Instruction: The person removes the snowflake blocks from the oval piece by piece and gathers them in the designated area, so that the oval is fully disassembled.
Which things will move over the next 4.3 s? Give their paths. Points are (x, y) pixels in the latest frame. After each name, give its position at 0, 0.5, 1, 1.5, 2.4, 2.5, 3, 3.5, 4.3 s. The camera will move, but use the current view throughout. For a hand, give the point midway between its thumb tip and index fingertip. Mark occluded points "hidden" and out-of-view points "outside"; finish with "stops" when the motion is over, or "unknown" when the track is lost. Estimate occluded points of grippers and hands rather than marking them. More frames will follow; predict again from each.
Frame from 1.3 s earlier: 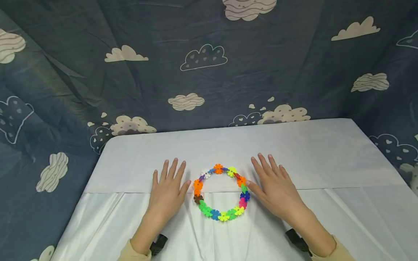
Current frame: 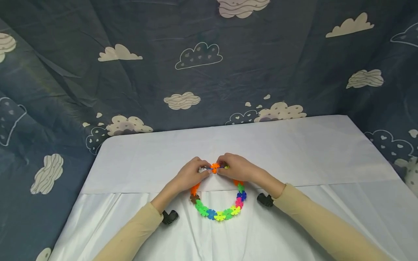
orange snowflake block: (215, 168) (217, 160) (222, 172) (225, 190) (222, 190) (222, 190) (222, 190) (222, 190) (224, 186)
dark blue snowflake block: (225, 169) (228, 170) (232, 172) (235, 194) hidden hidden hidden hidden hidden
neon yellow snowflake block: (232, 170) (235, 172) (239, 174) hidden hidden hidden hidden hidden hidden
left hand: (218, 169) (221, 164) (222, 177) (221, 193) stops
right hand: (223, 170) (221, 164) (225, 176) (228, 191) (225, 191) (226, 191) (226, 192) (226, 192) (228, 189)

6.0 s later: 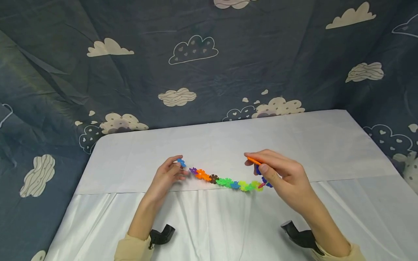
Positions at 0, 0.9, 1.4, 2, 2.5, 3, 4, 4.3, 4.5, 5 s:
multicolored chain of snowflake blocks: (234, 185) (236, 176) (260, 157) (276, 164) (276, 163) (275, 162) (273, 161) (275, 162) (275, 159) (275, 157)
orange snowflake block: (254, 160) (248, 181) (244, 177) (223, 183) (218, 185) (214, 188) (212, 187) (213, 187) (208, 183) (189, 180)
dark blue snowflake block: (259, 170) (260, 183) (256, 180) (232, 187) (226, 188) (223, 191) (222, 189) (224, 187) stops
neon yellow snowflake block: hidden (268, 188) (264, 185) (240, 186) (235, 188) (231, 190) (233, 193) (236, 190) stops
left hand: (188, 159) (186, 162) (189, 163) (204, 170) (221, 185) (224, 191) (221, 190) (221, 189) (215, 186) (194, 179)
right hand: (257, 163) (249, 182) (246, 180) (229, 185) (225, 185) (224, 189) (226, 192) (227, 190) stops

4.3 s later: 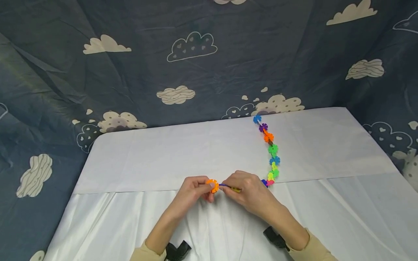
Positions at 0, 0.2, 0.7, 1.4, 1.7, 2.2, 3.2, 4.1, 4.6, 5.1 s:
orange snowflake block: (212, 186) (207, 182) (188, 179) (183, 182) stops
dark blue snowflake block: (224, 186) (225, 185) (225, 184) (224, 184) (223, 186) (221, 188) (215, 186) (216, 190) (216, 193) (214, 190)
neon yellow snowflake block: (235, 189) (236, 189) (237, 188) (237, 187) (235, 187) (231, 186) (224, 187) (225, 191) stops
left hand: (220, 188) (215, 185) (194, 177) (186, 174) (197, 176) (221, 188) (223, 187) (223, 190) stops
right hand: (227, 189) (226, 188) (228, 187) (228, 186) (228, 188) (227, 189) (224, 189) (228, 192) stops

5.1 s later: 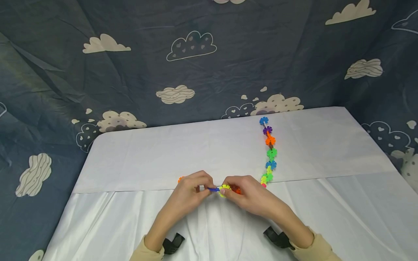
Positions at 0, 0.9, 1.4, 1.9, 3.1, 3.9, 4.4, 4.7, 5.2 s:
dark blue snowflake block: (214, 189) (183, 171) (175, 176) hidden (174, 175) stops
neon yellow snowflake block: (225, 190) (225, 187) (225, 187) (224, 188) (217, 187) (214, 187) (213, 185) (213, 181) (199, 177)
left hand: (220, 191) (188, 171) (180, 169) (203, 174) (226, 192) (224, 190) (222, 187) (222, 185) (204, 176)
right hand: (228, 193) (229, 190) (230, 189) (230, 189) (223, 186) (226, 191) (225, 188) (227, 186) (228, 185)

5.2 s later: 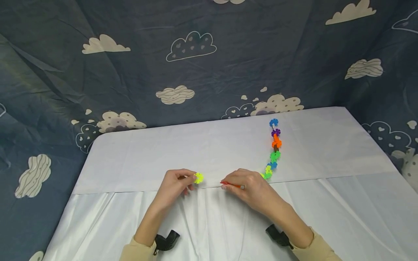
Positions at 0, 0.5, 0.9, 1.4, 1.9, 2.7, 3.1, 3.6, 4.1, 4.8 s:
multicolored chain of snowflake blocks: (273, 165) (273, 165) (272, 165) (272, 168) (267, 170) (267, 173) stops
red snowflake block: (225, 183) (225, 184) (224, 185) (222, 189) (218, 187) (216, 190) (209, 179) (182, 179) (175, 185) (175, 185)
orange snowflake block: (237, 186) (236, 187) (236, 187) (231, 187) (227, 186) stops
left hand: (204, 177) (198, 178) (217, 182) (229, 191) (225, 188) (222, 188) (215, 181) (190, 176) (182, 178) (222, 188)

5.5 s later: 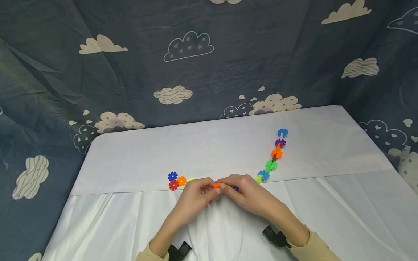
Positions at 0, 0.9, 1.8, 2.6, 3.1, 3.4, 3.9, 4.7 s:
multicolored chain of snowflake blocks: (265, 175) (263, 175) (269, 183) (270, 183) (269, 183) (267, 184) (266, 185) (276, 190)
orange snowflake block: (217, 186) (218, 189) (214, 185) (182, 178) stops
green snowflake block: hidden (225, 190) (226, 189) (225, 189) (224, 189) (222, 189) (219, 189) (214, 186)
left hand: (227, 190) (224, 191) (221, 188) (185, 178) (199, 178) (224, 191) (225, 194) (221, 189)

